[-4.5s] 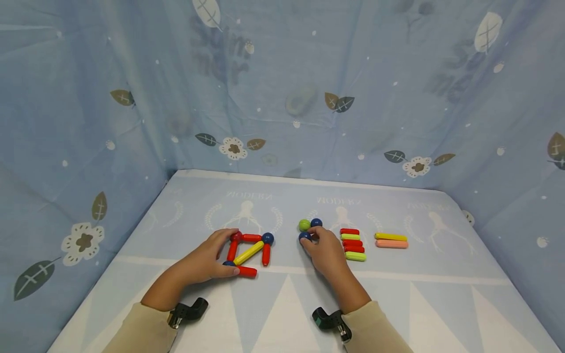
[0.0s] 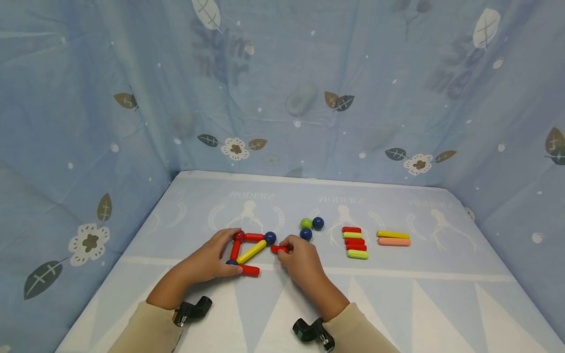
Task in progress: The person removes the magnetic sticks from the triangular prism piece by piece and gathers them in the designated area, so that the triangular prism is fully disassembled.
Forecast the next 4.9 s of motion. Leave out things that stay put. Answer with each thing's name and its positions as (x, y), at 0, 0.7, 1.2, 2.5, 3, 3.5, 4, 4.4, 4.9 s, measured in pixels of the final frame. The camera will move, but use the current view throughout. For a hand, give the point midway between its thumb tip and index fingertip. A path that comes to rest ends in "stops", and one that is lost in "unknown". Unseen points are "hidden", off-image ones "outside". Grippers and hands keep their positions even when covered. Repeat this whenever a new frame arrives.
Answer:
short red magnetic stick: (281, 249) (287, 254) (301, 259) (337, 251) (351, 254) (358, 259) stops
right hand: (276, 252) (284, 255) (300, 259) (338, 251) (352, 254) (360, 259) (363, 263) (363, 263) (351, 258)

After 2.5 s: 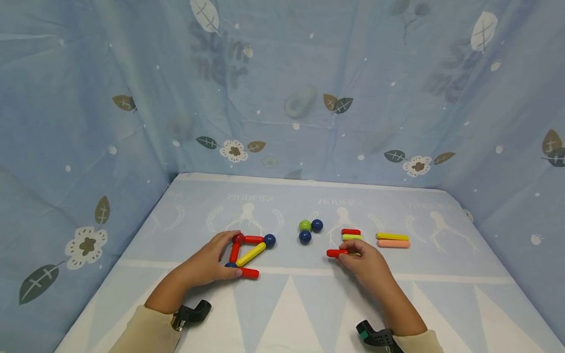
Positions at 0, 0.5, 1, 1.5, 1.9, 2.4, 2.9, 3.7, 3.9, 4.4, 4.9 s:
short red magnetic stick: (336, 253) (351, 256) (358, 261) stops
right hand: (337, 253) (351, 256) (359, 261) (362, 266) (363, 266) (351, 261) (302, 266) (250, 272) (246, 276) (248, 276) (249, 269)

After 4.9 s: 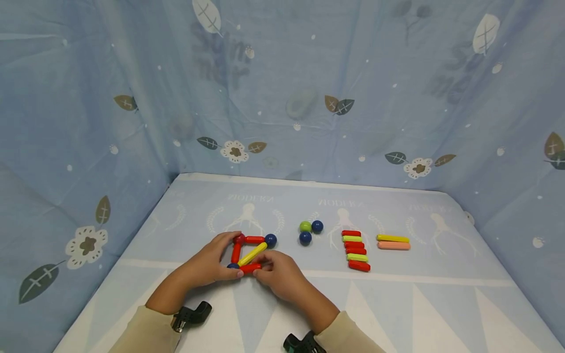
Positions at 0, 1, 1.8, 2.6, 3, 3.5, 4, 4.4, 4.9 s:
short red magnetic stick: (252, 269) (250, 273) (270, 271) (296, 275) (305, 277) (319, 281) (337, 284) (352, 284) (363, 278)
right hand: (249, 270) (248, 274) (269, 273) (297, 276) (305, 278) (319, 280) (338, 284) (355, 283) (366, 278)

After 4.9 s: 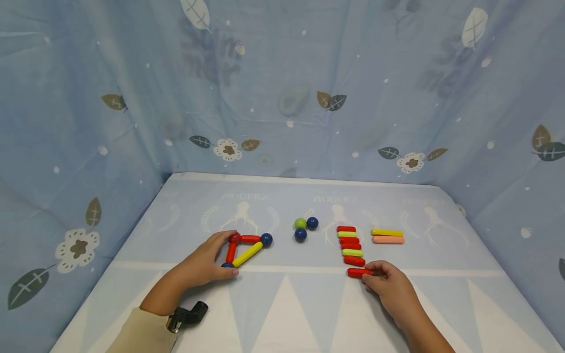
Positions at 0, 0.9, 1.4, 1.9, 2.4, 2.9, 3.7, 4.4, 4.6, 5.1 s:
long yellow magnetic stick: (248, 254) (248, 254) (248, 254) (248, 254) (248, 254) (247, 256) (250, 259) (253, 263) (254, 263) (268, 262)
right hand: (361, 273) (362, 267) (362, 260) (303, 268) (266, 259) (246, 255) (248, 260) (251, 264) (252, 264) (265, 263)

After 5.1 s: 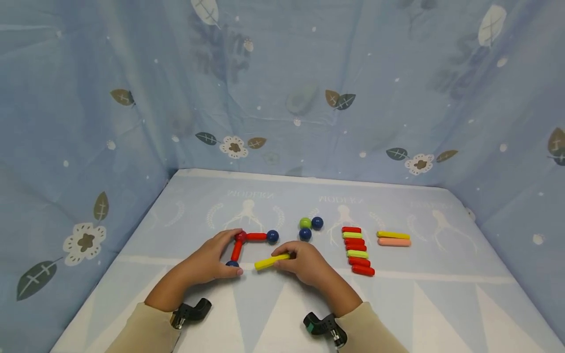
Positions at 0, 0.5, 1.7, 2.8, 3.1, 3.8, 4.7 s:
long yellow magnetic stick: (272, 261) (294, 257) (357, 241) (394, 250) stops
right hand: (269, 262) (292, 258) (355, 242) (398, 250) (401, 249) (407, 248) (406, 243)

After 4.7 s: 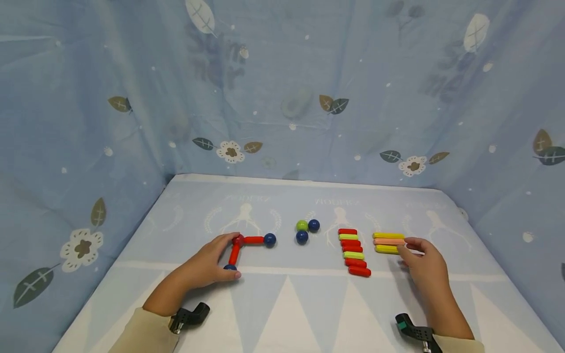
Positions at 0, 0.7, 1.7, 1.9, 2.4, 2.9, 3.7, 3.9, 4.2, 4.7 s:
dark blue magnetic ball: (270, 239) (270, 239) (275, 249) (276, 253) (278, 254) (280, 253) (282, 254) (286, 253) (303, 238) (320, 234)
joined red magnetic sticks with red and blue balls: (238, 241) (238, 241) (243, 245) (244, 246) (249, 244) stops
right hand: (401, 244) (324, 239) (269, 251) (268, 255) (267, 257) (270, 255) (272, 258) (278, 253) (297, 238) (314, 233)

